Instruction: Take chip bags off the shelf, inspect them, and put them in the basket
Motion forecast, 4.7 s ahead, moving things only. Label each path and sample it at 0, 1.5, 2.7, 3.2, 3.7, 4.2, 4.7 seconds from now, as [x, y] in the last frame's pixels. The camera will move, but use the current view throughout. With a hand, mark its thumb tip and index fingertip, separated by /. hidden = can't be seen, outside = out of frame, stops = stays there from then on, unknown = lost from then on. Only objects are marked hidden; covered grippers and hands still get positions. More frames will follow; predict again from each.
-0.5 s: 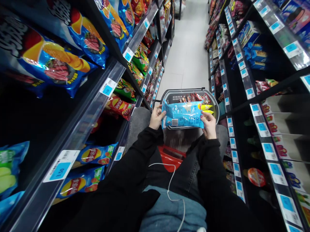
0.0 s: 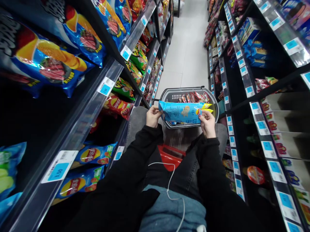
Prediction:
light blue Lay's chip bag: [181, 113] [179, 112] [181, 114] [181, 116] [181, 114] [181, 119] [178, 130]
right hand: [199, 116]/[201, 112] [196, 117]/[198, 119] [197, 116]/[201, 112] [194, 120]/[198, 115] [197, 115]/[198, 113] [186, 119]/[185, 118] [185, 119]/[184, 119]

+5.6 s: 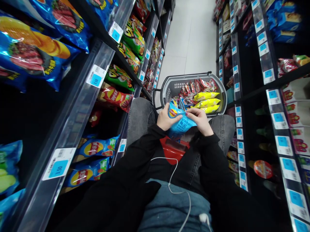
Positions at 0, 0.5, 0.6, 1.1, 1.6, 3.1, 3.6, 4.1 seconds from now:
light blue Lay's chip bag: [180, 122] [179, 124] [179, 124] [180, 124] [182, 119] [192, 111] [190, 121] [184, 106]
left hand: [182, 117]/[175, 108] [181, 114]/[172, 106] [181, 113]/[174, 108] [181, 113]/[175, 108] [183, 125]/[180, 107] [177, 119]/[179, 107] unknown
right hand: [185, 114]/[184, 114] [184, 114]/[183, 114] [185, 115]/[183, 114] [185, 115]/[184, 114] [191, 111]/[190, 110] unknown

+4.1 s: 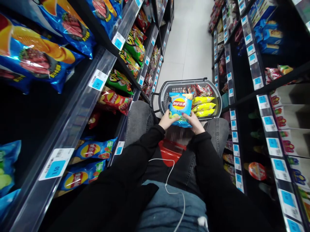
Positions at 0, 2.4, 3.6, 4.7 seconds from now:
light blue Lay's chip bag: [180, 109] [212, 104] stops
light blue Lay's chip bag: [7, 166] outside [177, 114] [175, 121]
left hand: [180, 118]/[175, 111] outside [176, 110]/[173, 108] [173, 111]/[174, 107]
right hand: [185, 111]/[184, 109] [196, 110]/[193, 104] unknown

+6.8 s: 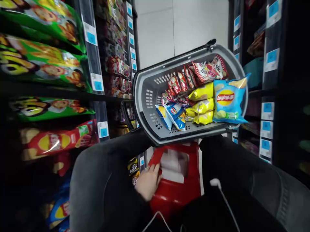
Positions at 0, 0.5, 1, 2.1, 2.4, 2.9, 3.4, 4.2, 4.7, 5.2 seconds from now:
light blue Lay's chip bag: hidden hidden hidden [99, 186] [126, 164] [131, 159] [127, 163] [120, 165] [103, 162] [112, 159]
red plastic stool: [175, 179] [173, 179] [171, 187] [156, 192] stops
left hand: [159, 174]/[160, 165] [158, 170]/[158, 163] [171, 175]/[169, 160] [83, 207]/[97, 170] [122, 177]/[124, 154] [134, 167]/[132, 149] [124, 171]/[126, 167] [112, 170]/[116, 172] [62, 177]/[79, 177] [90, 172]/[81, 162]

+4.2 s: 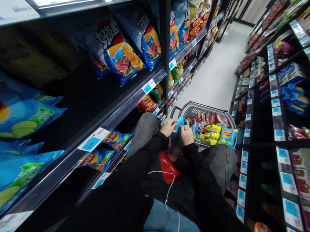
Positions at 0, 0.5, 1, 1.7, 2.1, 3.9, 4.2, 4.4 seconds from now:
light blue Lay's chip bag: [178, 125] [178, 118] [184, 118] [185, 121] [187, 123] [167, 137] [165, 138] [164, 139]
left hand: [177, 124]/[176, 126] [166, 111]/[164, 117] [171, 118]/[167, 113] [172, 118]/[172, 116] [173, 119]/[173, 118] unknown
right hand: [181, 128]/[180, 129] [187, 125]/[190, 120] [198, 124]/[200, 121] [202, 124]/[203, 127] [205, 124]/[206, 127] [174, 132]/[173, 126] unknown

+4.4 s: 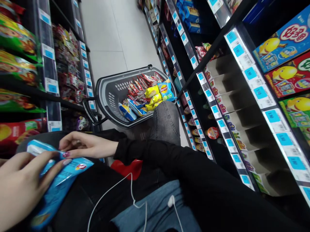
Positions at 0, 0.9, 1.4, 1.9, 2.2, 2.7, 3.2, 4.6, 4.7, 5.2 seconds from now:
light blue Lay's chip bag: [58, 175] [48, 190] [35, 201] outside outside [20, 217] [33, 207] [55, 201] [54, 199] [47, 207]

